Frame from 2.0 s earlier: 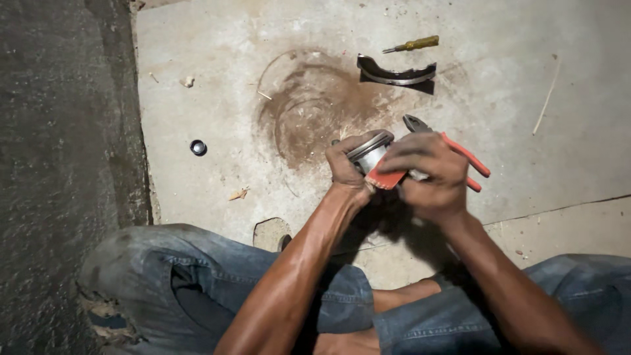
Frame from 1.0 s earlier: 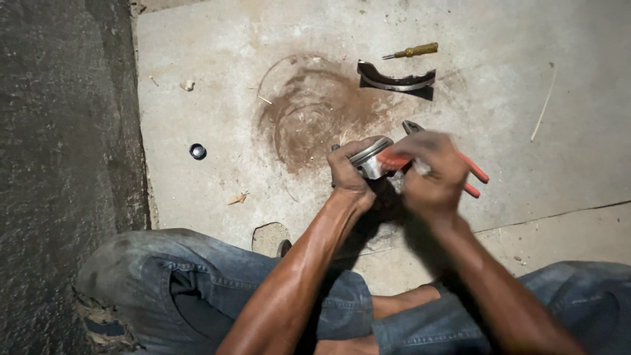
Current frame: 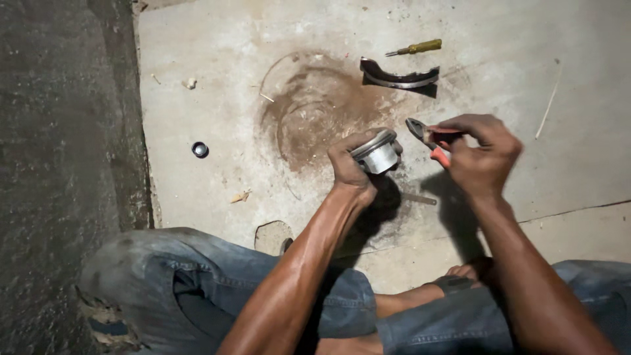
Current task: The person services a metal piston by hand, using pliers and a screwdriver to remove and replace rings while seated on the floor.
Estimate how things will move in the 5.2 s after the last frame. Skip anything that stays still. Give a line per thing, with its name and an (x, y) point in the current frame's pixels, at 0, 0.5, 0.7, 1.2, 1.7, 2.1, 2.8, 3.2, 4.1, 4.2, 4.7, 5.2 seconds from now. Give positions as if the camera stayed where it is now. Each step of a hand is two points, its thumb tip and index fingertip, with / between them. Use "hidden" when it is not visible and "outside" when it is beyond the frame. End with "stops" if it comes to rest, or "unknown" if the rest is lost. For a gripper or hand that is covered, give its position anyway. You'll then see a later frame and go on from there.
silver metal piston: (377, 153) (380, 154) (380, 155) (391, 157) (376, 160) (377, 158) stops
folded red sandpaper: (441, 133) (405, 153) (408, 148) (420, 143) (400, 164) (405, 161) (390, 171) (385, 174) (400, 160) (425, 148) (400, 175) (400, 179)
left hand: (366, 135)/(388, 135) (365, 144)/(377, 140) (368, 146)/(377, 142) (388, 137)/(400, 144) (377, 139)/(390, 141) (372, 141)/(383, 135) (364, 130)/(372, 133) (362, 130)/(373, 134) (362, 128)/(371, 131) (364, 125)/(378, 129) (382, 130)/(375, 126) (386, 132)/(381, 133)
right hand: (455, 139)/(439, 125) (420, 168)/(398, 151) (420, 163)/(399, 146) (435, 152)/(417, 134) (420, 169)/(397, 150) (417, 170)/(395, 150) (419, 168)/(395, 150) (419, 171)/(395, 152) (422, 166)/(400, 151) (436, 149)/(419, 135) (403, 152)/(408, 166) (406, 152)/(411, 159)

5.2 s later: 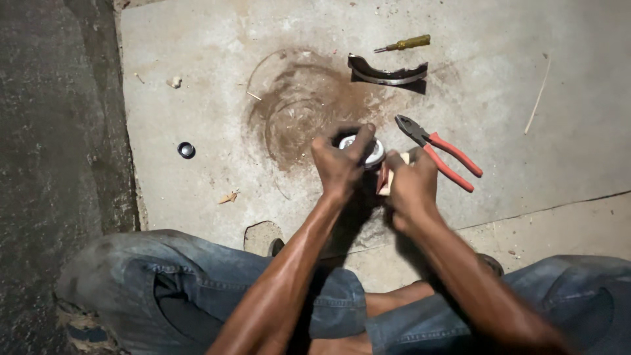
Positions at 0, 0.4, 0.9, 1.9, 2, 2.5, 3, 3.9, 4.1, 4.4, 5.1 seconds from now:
folded red sandpaper: (387, 177) (386, 178) (394, 167) (372, 158) (376, 159) (360, 169) (390, 147) (364, 166) (408, 155) (406, 145) (426, 159)
left hand: (370, 130)/(366, 131) (361, 127)/(360, 129) (365, 127)/(360, 129) (339, 133)/(351, 141) (339, 133)/(352, 139) (335, 129)/(353, 138) (335, 130)/(347, 133) (330, 128)/(361, 134) (334, 126)/(364, 126) (343, 128)/(366, 104) (333, 117)/(374, 140)
right hand: (393, 149)/(397, 156) (392, 151)/(398, 159) (392, 153)/(399, 162) (389, 164)/(373, 147) (390, 165)/(372, 150) (390, 164)/(370, 150) (395, 164)/(374, 150) (383, 172)/(361, 157) (419, 157)/(404, 145) (407, 142)/(408, 135) (442, 114)/(406, 140)

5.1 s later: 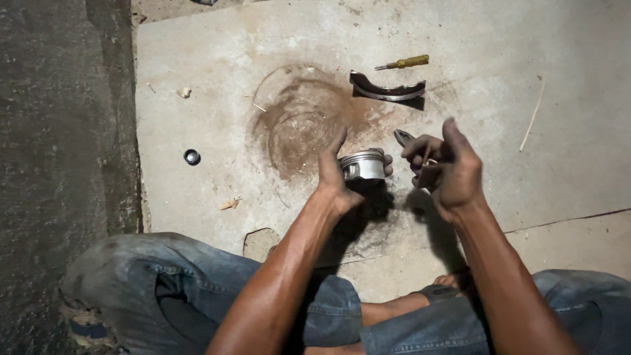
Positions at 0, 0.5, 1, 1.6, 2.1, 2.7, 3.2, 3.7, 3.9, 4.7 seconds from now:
silver metal piston: (363, 167) (371, 178) (369, 173) (364, 167) (369, 177) (368, 176) (362, 162) (363, 150) (362, 153) (361, 156)
folded red sandpaper: (429, 171) (422, 172) (414, 174) (432, 164) hidden hidden (417, 167) hidden hidden hidden
left hand: (340, 127)/(379, 150) (373, 140)/(391, 160) (366, 136)/(383, 150) (361, 135)/(387, 151) (372, 141)/(392, 157) (361, 136)/(388, 151) (353, 137)/(375, 143) (344, 147)/(364, 127) (340, 158)/(362, 124) (332, 157)/(366, 129)
right hand: (446, 127)/(410, 151) (390, 165)/(387, 163) (387, 164)/(390, 157) (404, 159)/(406, 150) (384, 173)/(390, 164) (401, 151)/(404, 150) (423, 137)/(415, 162) (354, 214)/(363, 147) (372, 190)/(389, 131) (375, 202)/(385, 158)

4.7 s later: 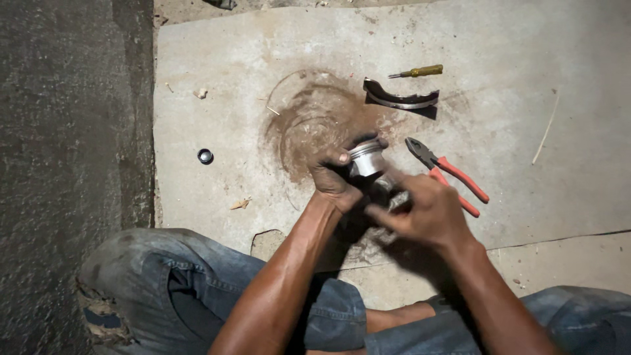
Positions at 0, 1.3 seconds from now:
silver metal piston: (367, 159) (375, 193)
left hand: (339, 159)/(373, 133) (381, 212)/(369, 173)
right hand: (380, 205)/(390, 162) (387, 175)/(389, 184)

